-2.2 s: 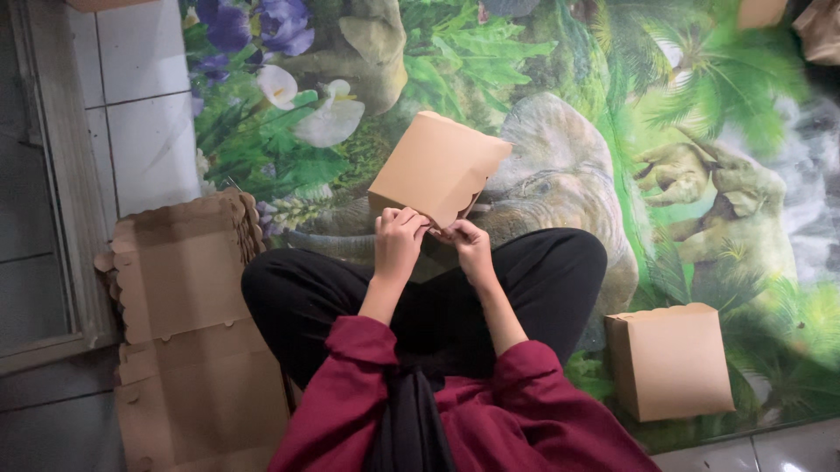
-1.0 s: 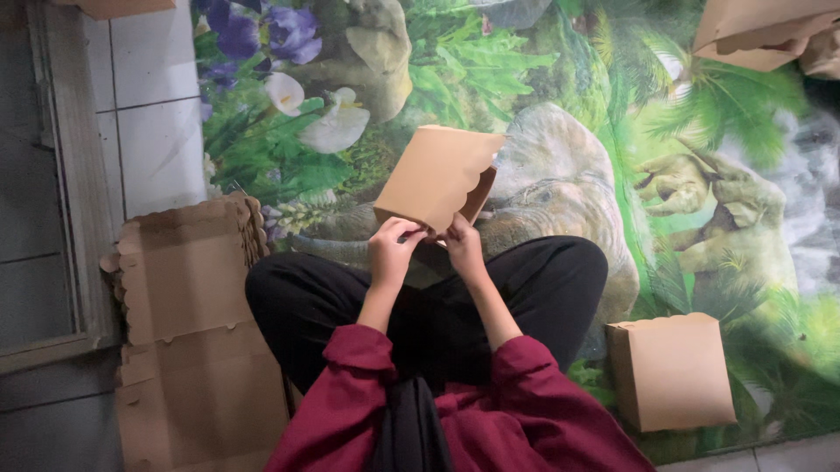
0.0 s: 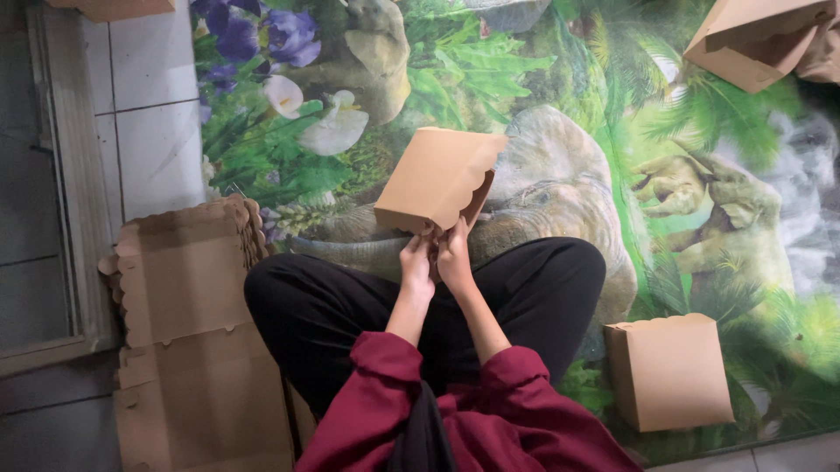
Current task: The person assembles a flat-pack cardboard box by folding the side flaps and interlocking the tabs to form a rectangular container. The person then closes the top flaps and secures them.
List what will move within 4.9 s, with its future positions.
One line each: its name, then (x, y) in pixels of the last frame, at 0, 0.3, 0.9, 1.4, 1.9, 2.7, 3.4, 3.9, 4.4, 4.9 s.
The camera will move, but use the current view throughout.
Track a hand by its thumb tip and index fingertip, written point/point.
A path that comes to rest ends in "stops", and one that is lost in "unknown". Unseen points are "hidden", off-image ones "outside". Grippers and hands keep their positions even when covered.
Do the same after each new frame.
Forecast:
left hand: (433, 228)/(434, 237) (432, 225)/(438, 230) (403, 230)/(405, 232) (417, 246)/(383, 246) (415, 238)/(409, 236) (424, 240)/(418, 236) (434, 243)/(424, 239) (453, 258)/(446, 246) (435, 243)/(434, 245) (431, 238)/(430, 243)
right hand: (454, 233)/(441, 218) (459, 230)/(446, 221) (468, 222)/(462, 222) (421, 240)/(432, 238) (421, 241)/(432, 239) (433, 240)/(433, 234) (442, 247)/(438, 242) (444, 245)/(442, 221) (441, 251)/(438, 222) (445, 241)/(445, 222)

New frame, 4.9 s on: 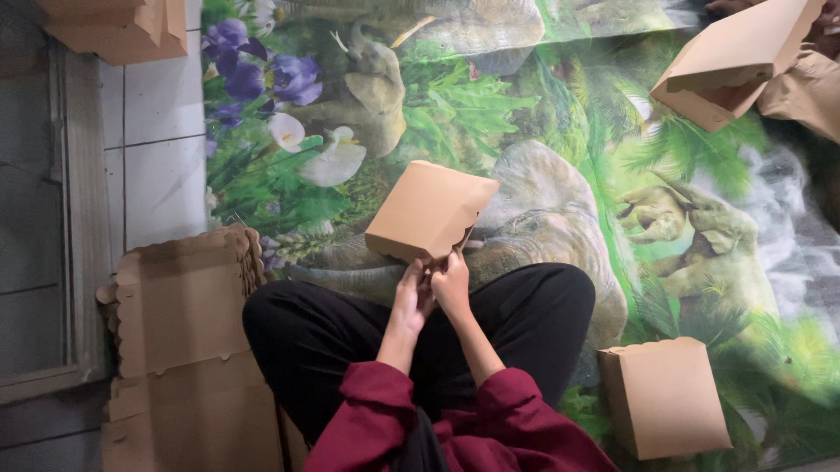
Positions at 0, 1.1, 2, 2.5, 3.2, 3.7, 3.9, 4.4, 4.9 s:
brown cardboard box with scalloped lid: (430, 212) (427, 210) (414, 225) (392, 221) stops
left hand: (425, 264)/(424, 269) (418, 257)/(415, 263) (380, 273)/(380, 270) (355, 253)/(362, 257) (415, 277)/(409, 273) (412, 274)/(402, 274) (418, 269)/(409, 271) (420, 272)/(410, 273) (417, 279)/(407, 275)
right hand: (439, 267)/(439, 249) (417, 262)/(423, 258) (479, 226)/(472, 230) (423, 276)/(429, 277) (433, 279)/(432, 263) (431, 265)/(428, 263) (432, 266)/(428, 263) (430, 270)/(428, 266) (429, 276)/(422, 267)

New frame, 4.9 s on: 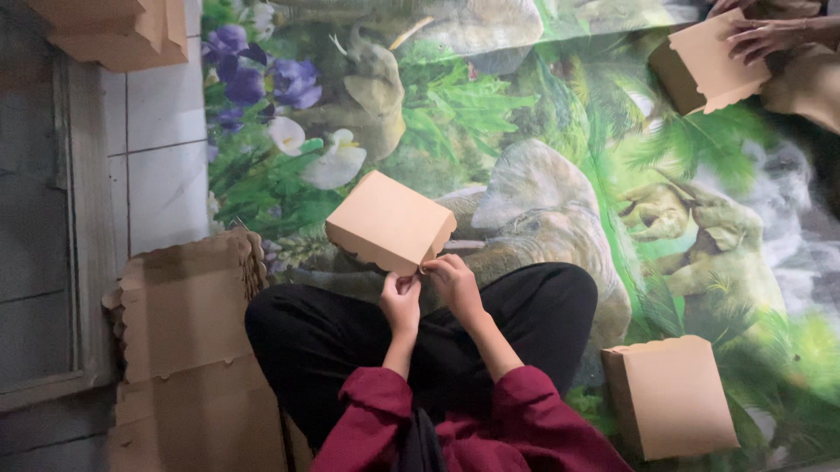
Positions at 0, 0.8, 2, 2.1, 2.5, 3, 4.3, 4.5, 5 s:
right hand: (429, 275)/(422, 267) (424, 277)/(426, 276) (420, 265)/(421, 261) (420, 267)/(421, 262) (427, 270)/(427, 268) (634, 227)/(603, 247) (430, 264)/(428, 257) (428, 259)/(424, 258) (424, 253)/(420, 252)

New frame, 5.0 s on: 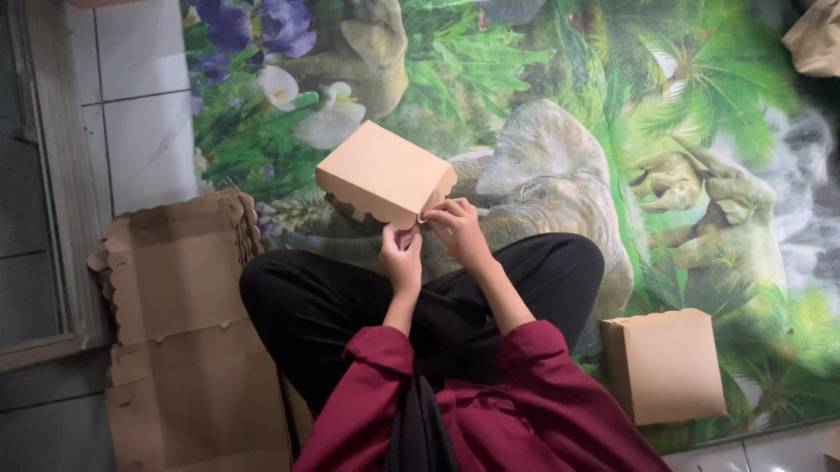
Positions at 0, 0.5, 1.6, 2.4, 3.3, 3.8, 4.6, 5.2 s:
brown cardboard box with scalloped lid: (386, 174) (386, 176) (395, 181) (403, 180) (400, 178) (395, 177) (404, 176) (398, 179)
left hand: (417, 231)/(407, 227) (418, 236)/(405, 230) (381, 240)/(357, 234) (370, 210)/(350, 215) (370, 214)/(357, 216) (363, 209)/(359, 217) (364, 221)/(363, 220) (358, 224)/(358, 224)
right hand: (428, 222)/(424, 220) (427, 230)/(422, 228) (427, 228)/(428, 227) (450, 221)/(459, 204) (441, 208)/(455, 186) (439, 207)/(453, 181) (450, 205)/(463, 182) (441, 210)/(454, 185)

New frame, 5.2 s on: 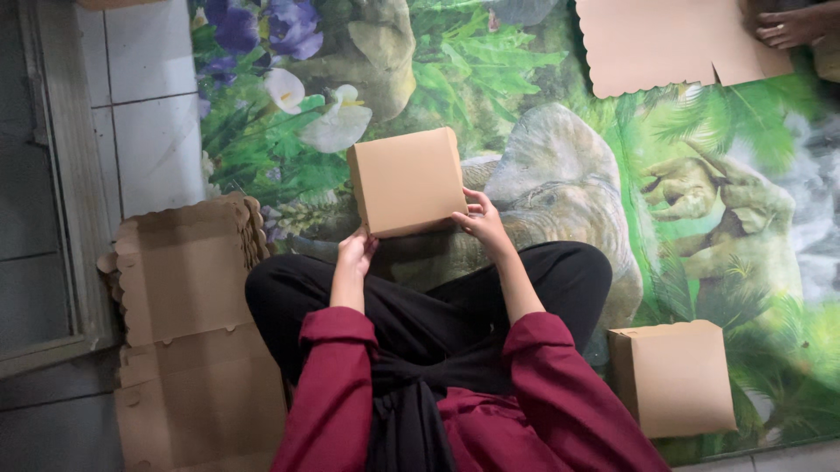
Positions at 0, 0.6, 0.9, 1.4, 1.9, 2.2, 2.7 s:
brown cardboard box with scalloped lid: (407, 182) (404, 183) (406, 182) (405, 179) (407, 177) (413, 173) (426, 182)
left hand: (367, 226)/(367, 226) (370, 232)/(369, 227) (370, 229)/(368, 228) (366, 227)/(357, 216) (384, 233)/(365, 204) (381, 223)/(373, 213) (390, 231)/(384, 221)
right hand: (451, 214)/(464, 189) (450, 212)/(459, 190) (456, 213)/(463, 190) (457, 213)/(466, 181) (460, 208)/(477, 180) (462, 219)/(470, 196) (468, 227)/(474, 200)

